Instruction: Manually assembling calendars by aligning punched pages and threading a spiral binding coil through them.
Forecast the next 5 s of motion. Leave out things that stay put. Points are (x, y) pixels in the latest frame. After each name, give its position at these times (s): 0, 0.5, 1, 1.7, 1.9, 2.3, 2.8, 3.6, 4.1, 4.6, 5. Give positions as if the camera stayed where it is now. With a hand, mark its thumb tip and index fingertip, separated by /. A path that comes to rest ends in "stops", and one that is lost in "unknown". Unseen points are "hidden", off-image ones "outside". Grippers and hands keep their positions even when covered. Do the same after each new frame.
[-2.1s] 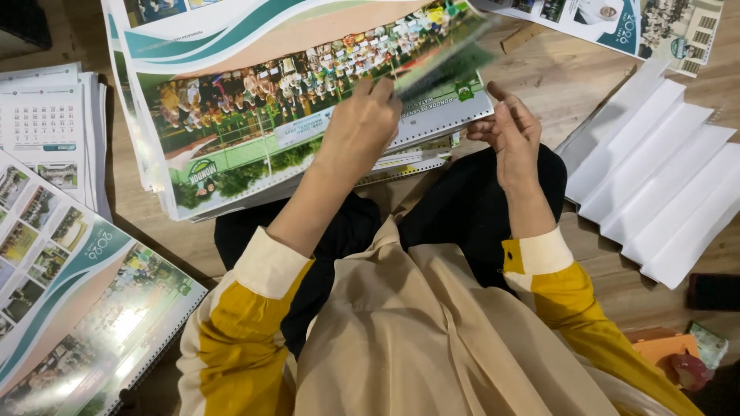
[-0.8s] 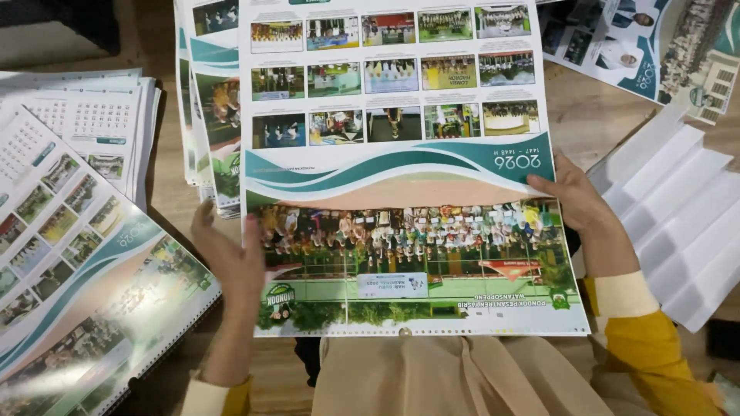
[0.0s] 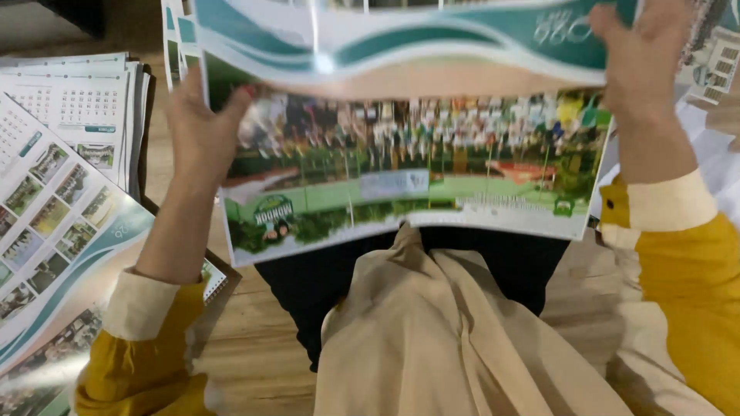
2026 wall calendar: (410, 92) (352, 60) (379, 79) (373, 115) (376, 120) (383, 119) (375, 99) (375, 99) (375, 99) (375, 99) (373, 110)
wire binding coil: hidden hidden hidden hidden hidden hidden hidden hidden (481, 200) (475, 197) (478, 180)
left hand: (246, 96)/(240, 77) (201, 75)/(124, 70) (204, 72)/(166, 41) (250, 199)/(218, 174) (269, 234)/(236, 202) (266, 231)/(233, 205) (299, 253)/(295, 247) (392, 236)/(391, 223) (446, 218)/(445, 203) (448, 204)/(448, 202) (450, 184)/(450, 194)

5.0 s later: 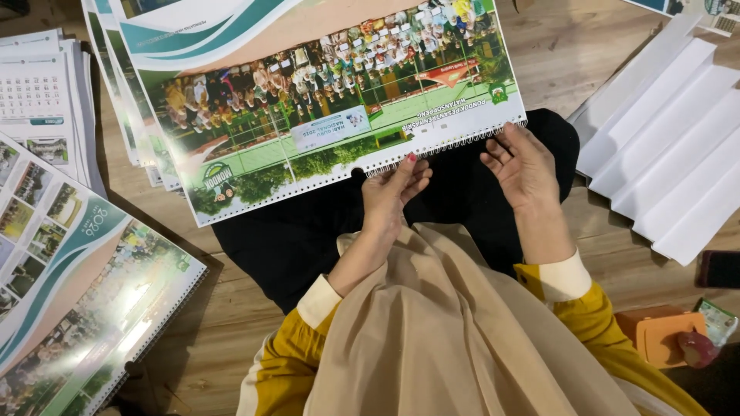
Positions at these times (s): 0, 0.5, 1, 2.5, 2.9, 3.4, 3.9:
left hand: (414, 156)/(417, 165) (410, 153)/(415, 163) (396, 162)/(400, 172) (387, 162)/(380, 169) (390, 155)/(377, 170) (394, 155)/(377, 171) (374, 158)/(370, 176)
right hand: (506, 127)/(509, 133) (504, 124)/(510, 134) (505, 122)/(511, 132) (491, 124)/(491, 131) (490, 124)/(494, 124) (465, 132)/(472, 132) (451, 137)/(453, 136)

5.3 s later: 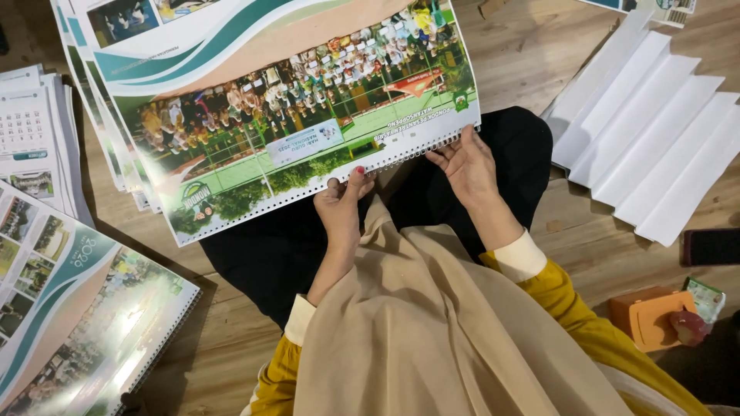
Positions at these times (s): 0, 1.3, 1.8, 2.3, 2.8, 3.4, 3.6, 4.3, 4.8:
2026 wall calendar: (283, 87) (284, 87) (269, 64) (292, 62) (285, 62) (285, 62) (285, 62) (285, 62) (318, 110)
wire binding coil: (412, 154) (418, 150) (424, 142) stops
wire binding coil: hidden hidden hidden hidden hidden (620, 101) (355, 196) (286, 220) (273, 214)
left hand: (359, 173)/(361, 188) (357, 167)/(354, 180) (355, 163)/(350, 175) (372, 179)/(380, 181) (343, 212)/(347, 209) (397, 227)/(402, 203) (374, 242)/(354, 179) (266, 232)/(269, 221) (234, 229)/(244, 232)
right hand: (468, 130)/(455, 133) (459, 122)/(458, 132) (514, 151)/(495, 158) (616, 135)/(610, 133) (639, 121)/(678, 116) (632, 86)/(623, 74) (451, 170)/(440, 167) (344, 196)/(341, 195) (321, 181)/(331, 193)

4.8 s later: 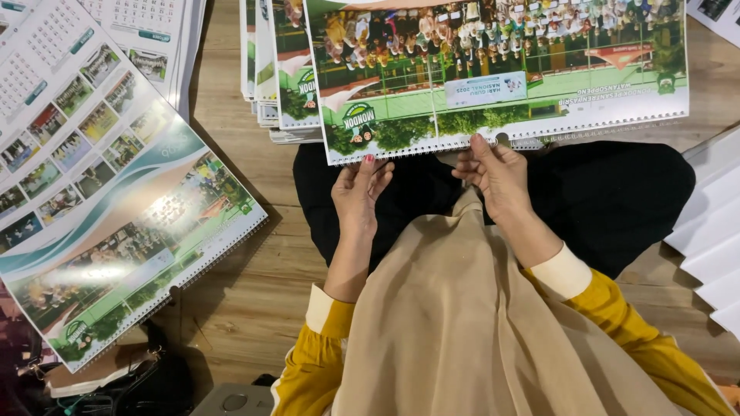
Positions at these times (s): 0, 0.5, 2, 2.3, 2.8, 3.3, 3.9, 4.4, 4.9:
left hand: (370, 157)/(371, 165) (373, 157)/(373, 163) (390, 151)/(382, 166) (402, 153)/(392, 160) (396, 152)/(382, 160) (396, 154)/(384, 160) (395, 151)/(385, 162) (396, 150)/(385, 162) (385, 148)/(377, 165)
right hand: (475, 136)/(474, 153) (478, 137)/(479, 157) (455, 140)/(467, 148) (449, 145)/(464, 143) (444, 148)/(457, 149) (457, 145)/(464, 150) (460, 138)/(468, 151) (459, 141)/(462, 152) (457, 142)/(468, 150)

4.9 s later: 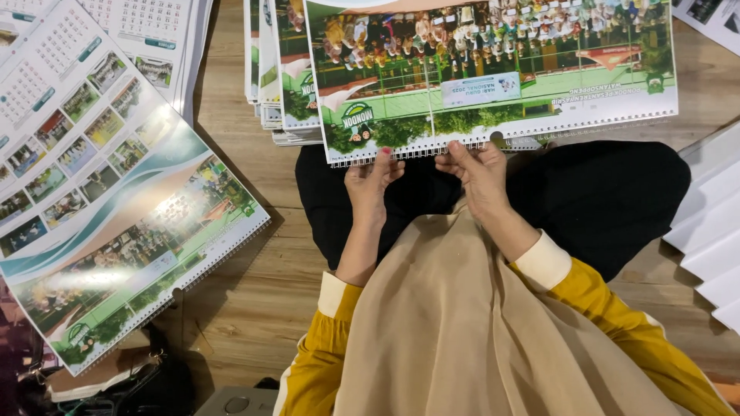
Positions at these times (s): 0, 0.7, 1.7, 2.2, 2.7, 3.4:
2026 wall calendar: (490, 64) (490, 64) (393, 31) (320, 94) (202, 196) (202, 196)
wire binding coil: (591, 125) (591, 125) (455, 203) hidden hidden hidden
wire binding coil: (409, 154) (407, 156) (251, 178) (252, 247) (254, 309) hidden
2026 wall calendar: (297, 67) (297, 67) (297, 67) (297, 67) (444, 21) (448, 7)
left hand: (383, 148)/(376, 165) (347, 151)/(343, 157) (307, 157)/(273, 173) unknown
right hand: (453, 142)/(464, 150) (463, 136)/(470, 154) (511, 189)/(506, 178) (528, 121)/(528, 112) (582, 91)/(578, 81) (601, 97)/(624, 79)

